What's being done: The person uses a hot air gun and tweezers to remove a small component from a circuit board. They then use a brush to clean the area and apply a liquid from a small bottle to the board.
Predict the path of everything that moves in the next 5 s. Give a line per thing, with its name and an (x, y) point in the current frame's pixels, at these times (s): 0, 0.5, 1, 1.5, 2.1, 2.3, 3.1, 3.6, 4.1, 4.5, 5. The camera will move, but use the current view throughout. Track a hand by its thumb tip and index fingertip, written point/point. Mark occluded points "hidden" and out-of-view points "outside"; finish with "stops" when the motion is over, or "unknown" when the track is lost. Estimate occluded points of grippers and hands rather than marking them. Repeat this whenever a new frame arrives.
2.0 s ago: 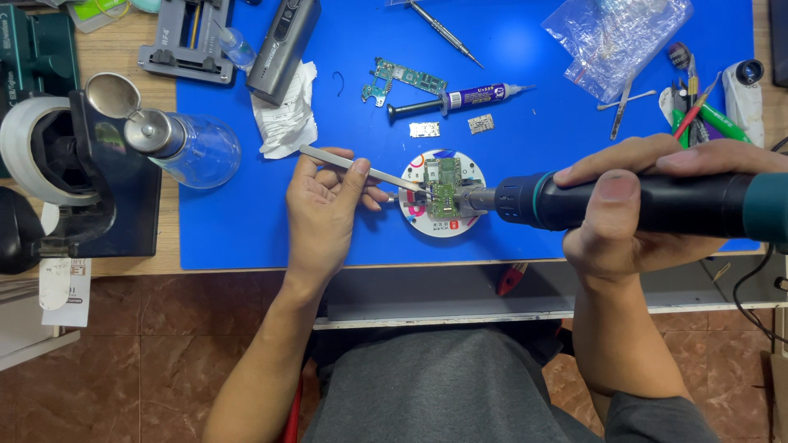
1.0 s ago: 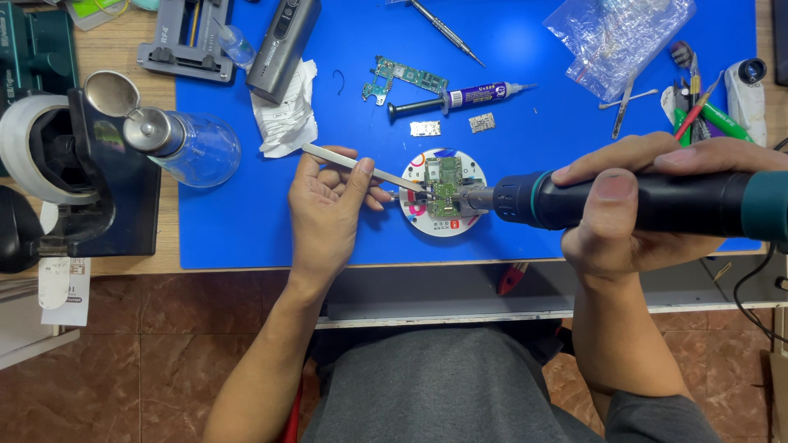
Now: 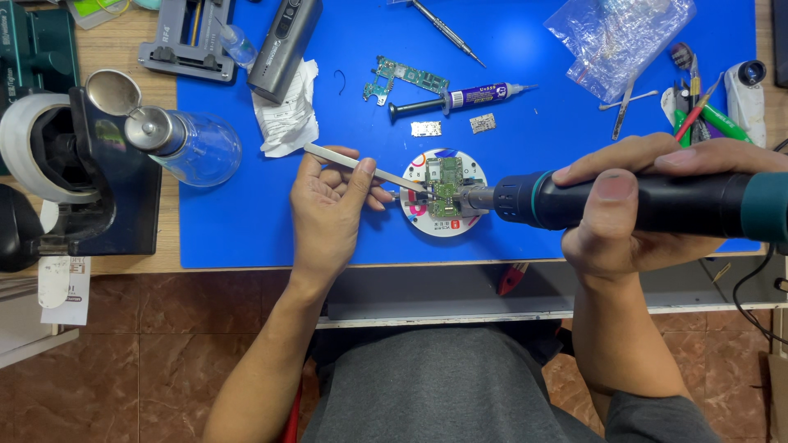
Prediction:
black and teal hot air gun: (640, 202) (644, 205) (645, 206) (646, 206) (647, 207) (647, 207) (650, 208) (672, 211) (648, 210) (637, 222) (608, 228)
metal tweezers: (367, 169) (368, 169) (368, 169) (368, 169) (368, 169) (368, 169) (369, 169) (362, 167) (334, 161) (361, 187) (362, 191)
left hand: (370, 161)/(358, 156) (370, 162)/(358, 157) (369, 162)/(359, 158) (370, 162)/(358, 157) (371, 162)/(358, 157) (372, 162)/(359, 157) (371, 162)/(360, 156) (361, 159)/(349, 156) (325, 152)/(313, 147) (356, 178)/(346, 173) (358, 182)/(348, 178)
right hand: (606, 162)/(670, 160) (609, 167)/(674, 165) (611, 167)/(672, 165) (612, 167)/(672, 165) (614, 168)/(673, 167) (615, 166)/(676, 165) (618, 167)/(676, 167) (636, 173)/(697, 172) (712, 180)/(655, 195) (673, 195)/(734, 175) (640, 200)/(696, 187)

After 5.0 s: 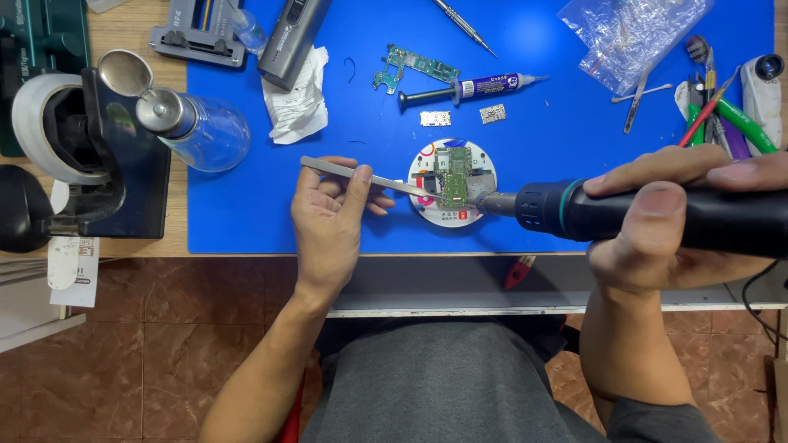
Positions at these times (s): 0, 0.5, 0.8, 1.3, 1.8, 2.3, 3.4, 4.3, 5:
black and teal hot air gun: (622, 214) (654, 212) (665, 215) (654, 210) (668, 203) (634, 199) (666, 194) (670, 203) (682, 206)
metal tweezers: (371, 178) (364, 175) (365, 176) (369, 179) (362, 191) (366, 195) (366, 187) (361, 177) (376, 123)
left hand: (366, 169)/(356, 165) (358, 168)/(347, 165) (361, 171)/(358, 161) (366, 172)/(368, 165) (359, 188)/(355, 177) (371, 200)/(365, 189) (355, 183)/(360, 173) (356, 181)/(349, 165) (375, 122)/(381, 114)
right hand: (655, 185)/(714, 172) (621, 170)/(687, 173) (626, 179)/(688, 172) (617, 172)/(686, 171) (633, 164)/(687, 162) (671, 165)/(725, 151) (635, 157)/(687, 148) (633, 168)/(688, 158) (643, 171)/(699, 162)

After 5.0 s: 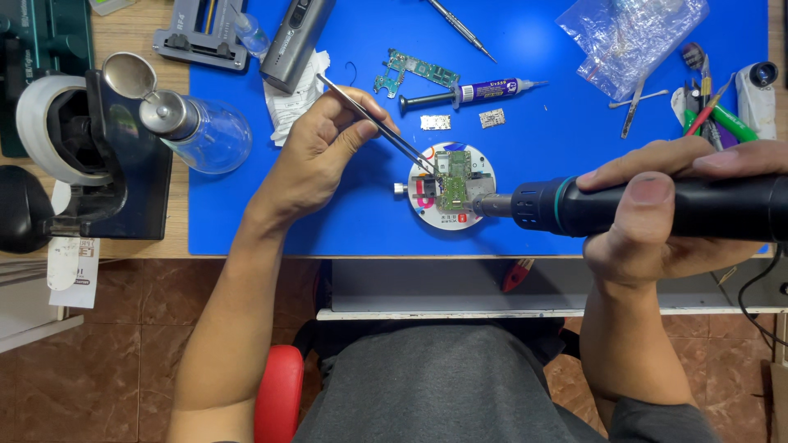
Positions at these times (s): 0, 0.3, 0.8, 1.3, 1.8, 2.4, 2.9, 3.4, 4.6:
black and teal hot air gun: (677, 207) (677, 206) (677, 203) (679, 203) (670, 203) (626, 201) (622, 202) (619, 201) (615, 202)
metal tweezers: (377, 124) (382, 123) (383, 122) (380, 118) (363, 144) (371, 188) stops
left hand: (376, 123)/(381, 116) (380, 122)/(387, 113) (379, 120)/(384, 112) (379, 117)/(382, 108) (352, 143)/(357, 129) (371, 188)/(370, 177) (376, 186)/(373, 177) stops
right hand: (639, 172)/(694, 163) (640, 171)/(696, 161) (639, 171)/(693, 158) (645, 168)/(697, 159) (635, 165)/(692, 158) (648, 166)/(702, 149) (644, 165)/(705, 154) (642, 165)/(699, 152) (636, 168)/(693, 158)

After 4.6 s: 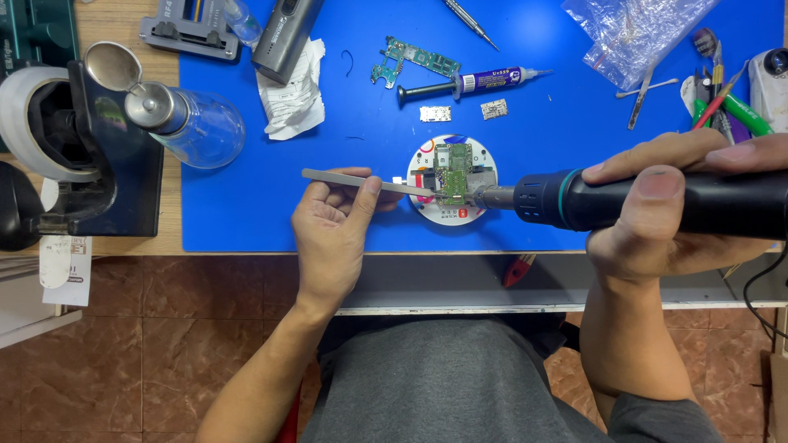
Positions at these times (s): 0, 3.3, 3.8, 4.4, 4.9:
metal tweezers: (373, 185) (329, 157) (327, 158) (341, 156) (349, 167)
left hand: (377, 183)/(371, 171) (317, 153)/(311, 145) (319, 153)/(315, 148) (336, 154)/(332, 147) (347, 163)/(342, 155)

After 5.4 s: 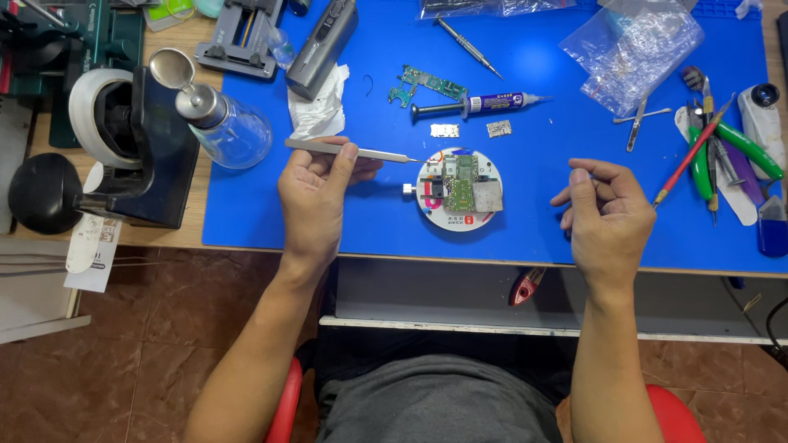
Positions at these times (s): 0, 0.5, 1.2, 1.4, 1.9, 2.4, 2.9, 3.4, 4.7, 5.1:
black-handled brush with yellow band: (710, 155) (710, 155) (710, 155) (710, 155) (710, 155) (710, 155) (710, 155) (710, 155) (715, 158) (743, 171)
left hand: (352, 148)/(349, 141) (349, 151)/(346, 144) (344, 151)/(342, 143) (340, 149)/(337, 142) (338, 149)/(337, 142) (340, 150)/(339, 147) (337, 157)/(336, 155) (352, 163)/(348, 162) stops
right hand: (579, 171)/(572, 165) (576, 172)/(569, 165) (574, 172)/(567, 165) (573, 172)/(566, 165) (572, 172)/(566, 165) (573, 171)/(566, 164) (574, 172)/(567, 164) (574, 172)/(567, 164) (731, 161)/(729, 163) (742, 168)/(755, 175)

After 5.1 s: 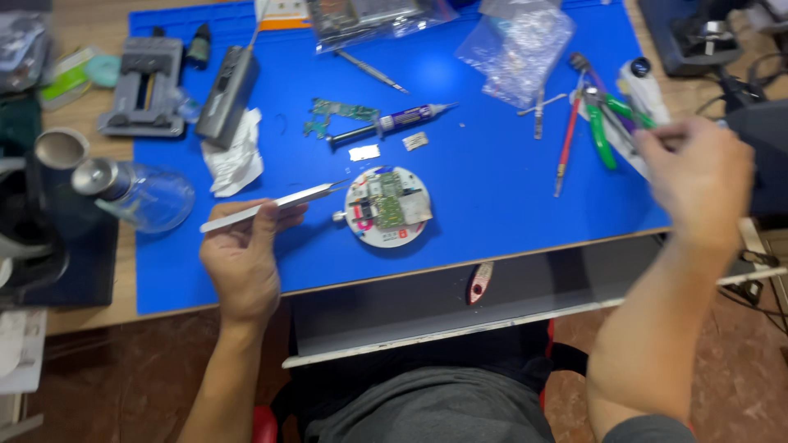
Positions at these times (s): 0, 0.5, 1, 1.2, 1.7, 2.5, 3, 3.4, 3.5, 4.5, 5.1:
black-handled brush with yellow band: (643, 138) (530, 185) (436, 201) (429, 204) (426, 204) (422, 206) (424, 206) (426, 206) (425, 207) (430, 214) (445, 202)
right hand: (641, 136)/(654, 139) (506, 178)/(510, 170) (403, 193)/(407, 190) (396, 196)/(400, 191) (393, 196)/(396, 190) (390, 200)/(391, 193) (392, 199)/(394, 191) (394, 198)/(396, 193) (394, 199)/(396, 193) (395, 207)/(398, 201) (416, 188)/(420, 185)

